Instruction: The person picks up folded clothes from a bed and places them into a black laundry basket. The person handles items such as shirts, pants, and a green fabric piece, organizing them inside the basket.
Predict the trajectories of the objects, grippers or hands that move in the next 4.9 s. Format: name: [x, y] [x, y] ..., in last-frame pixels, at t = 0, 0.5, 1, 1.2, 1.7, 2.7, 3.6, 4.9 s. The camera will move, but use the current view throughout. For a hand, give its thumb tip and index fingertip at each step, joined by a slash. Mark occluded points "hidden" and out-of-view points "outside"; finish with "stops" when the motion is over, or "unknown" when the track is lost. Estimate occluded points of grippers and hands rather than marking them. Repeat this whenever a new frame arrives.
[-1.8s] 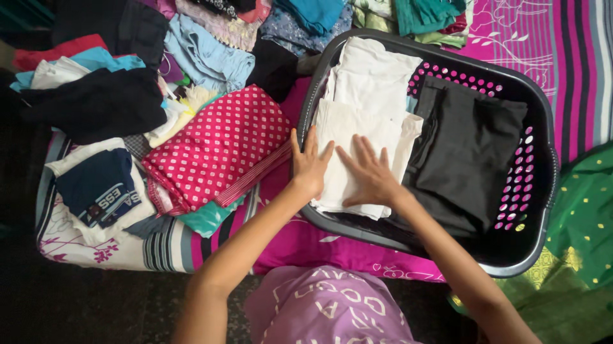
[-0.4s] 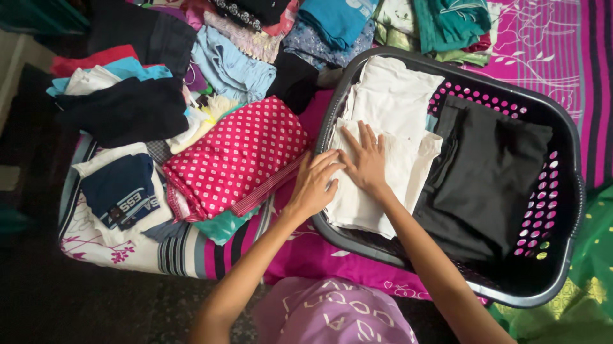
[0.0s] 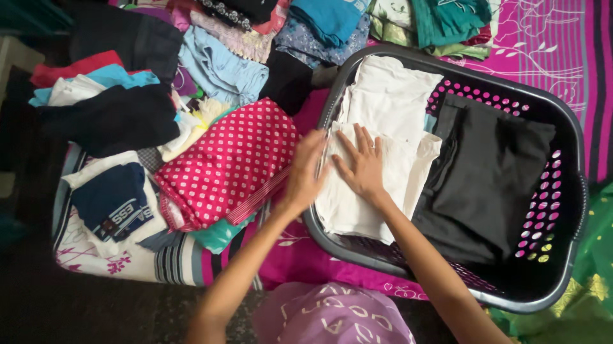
blue printed T-shirt: [328, 17] [328, 17] [328, 17] [328, 17] [332, 8] [457, 34] [407, 120] [401, 119]
left hand: [324, 164]/[327, 143] [303, 114]/[284, 76] [285, 109]/[288, 97] [301, 77]/[301, 75] [313, 25]/[299, 32] outside [393, 113]/[399, 85] [378, 96]/[381, 82]
right hand: [334, 158]/[339, 132] [330, 157]/[335, 132] [332, 157]/[336, 132] [332, 153]/[337, 132] [344, 126]/[345, 127] [466, 117]/[427, 89] [400, 117]/[420, 90] [375, 120]/[392, 97]

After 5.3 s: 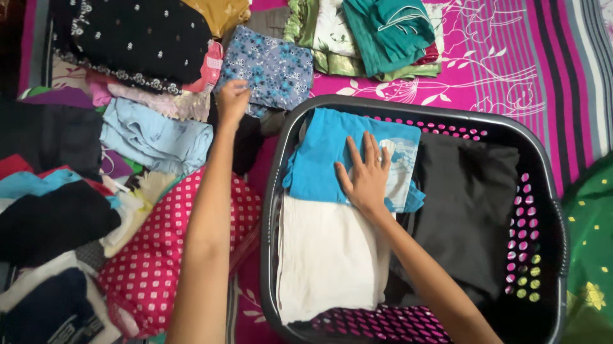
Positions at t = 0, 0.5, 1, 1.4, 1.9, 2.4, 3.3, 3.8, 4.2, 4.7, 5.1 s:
blue floral folded garment: [268, 69] [265, 60] [268, 49] [410, 84] [476, 334] [435, 289] [463, 256] [455, 255] [449, 248] [446, 250] [442, 260]
left hand: [250, 90]/[245, 83] [248, 95]/[215, 75] [260, 68]/[240, 53] [331, 108]/[319, 72] [386, 301]/[390, 257] [380, 253]/[378, 236] [411, 263]/[397, 227] [416, 301]/[444, 248] [414, 302]/[441, 247] [410, 288]/[433, 240] [417, 263]/[428, 232]
right hand: [337, 164]/[350, 137] [338, 161]/[349, 136] [338, 162]/[351, 138] [374, 156]/[369, 136] [444, 253]/[398, 228] [494, 245]/[435, 221] [500, 265]/[516, 241] [476, 312]/[490, 240] [476, 292]/[471, 225] [455, 282]/[444, 216] [452, 243]/[449, 203]

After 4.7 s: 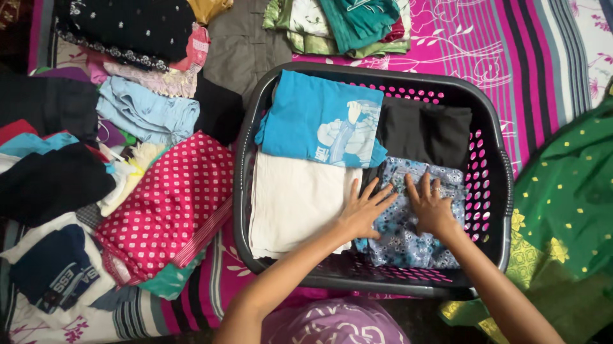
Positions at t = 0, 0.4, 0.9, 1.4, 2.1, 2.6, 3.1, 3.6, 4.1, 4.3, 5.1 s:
blue floral folded garment: [416, 214] [410, 229] stops
teal and red folded clothes bundle: [362, 22] [362, 22] [362, 22] [362, 22] [365, 5] [366, 10] outside outside [433, 110] [461, 142] [432, 144]
left hand: [376, 240]/[396, 194] [379, 212]/[390, 185] [306, 79]/[299, 46] [306, 78]/[295, 54] [304, 79]/[296, 54] [304, 79]/[295, 55] [302, 79]/[294, 56] [303, 85]/[301, 70] [339, 116]/[354, 101] [361, 124]/[378, 118] [405, 154]/[396, 114]
right hand: [418, 236]/[408, 175] [413, 196]/[412, 163] [382, 57]/[388, 30] [365, 55]/[346, 7] [371, 14]/[376, 9] [368, 37]/[362, 3] [390, 8]/outside outside [488, 105]/[479, 87] [503, 134]/[496, 114] [424, 142]/[446, 116]

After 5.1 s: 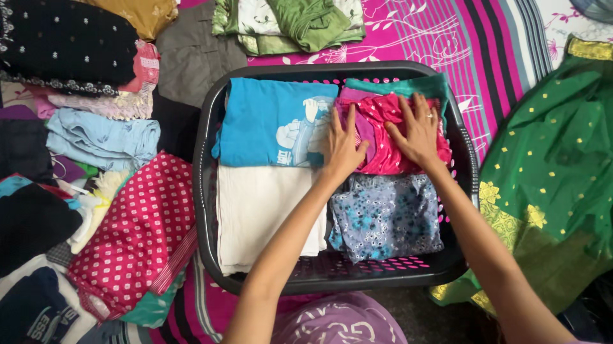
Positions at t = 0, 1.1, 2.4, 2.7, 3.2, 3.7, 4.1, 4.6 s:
teal and red folded clothes bundle: [393, 126] [385, 142] stops
green and white folded fabric bundle: [289, 21] [289, 21] [289, 21] [293, 11] outside outside [348, 78] [339, 155]
left hand: [368, 141]/[350, 102] [309, 113]/[304, 96] [249, 86]/[229, 64] [249, 88]/[230, 65] [247, 89]/[229, 70] [254, 99]/[243, 80] [241, 113]/[276, 95] [188, 126]/[227, 114]
right hand: [386, 125]/[402, 94] [359, 57]/[358, 46] [286, 39]/[266, 20] [290, 25]/[273, 13] outside outside [400, 52]/[379, 28] [427, 121]/[410, 105]

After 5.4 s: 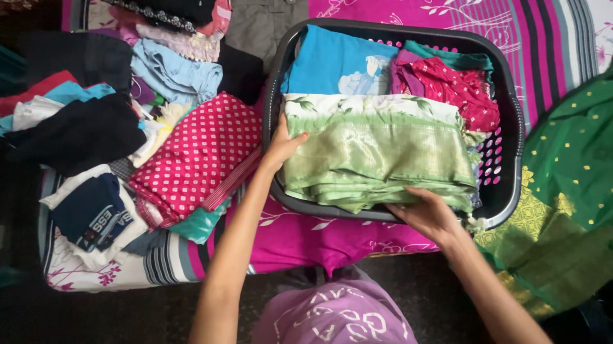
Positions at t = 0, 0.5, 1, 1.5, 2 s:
green and white folded fabric bundle: [378, 153] [368, 149] [367, 158] [366, 159] [359, 158]
left hand: [307, 133]/[288, 108] [305, 127]/[291, 90] [324, 206]/[339, 147] [318, 204]/[342, 149] [309, 131]/[297, 104]
right hand: [410, 189]/[399, 187] [426, 129]/[448, 91] [382, 190]/[383, 143] [379, 191]/[378, 148] [408, 135]/[422, 108]

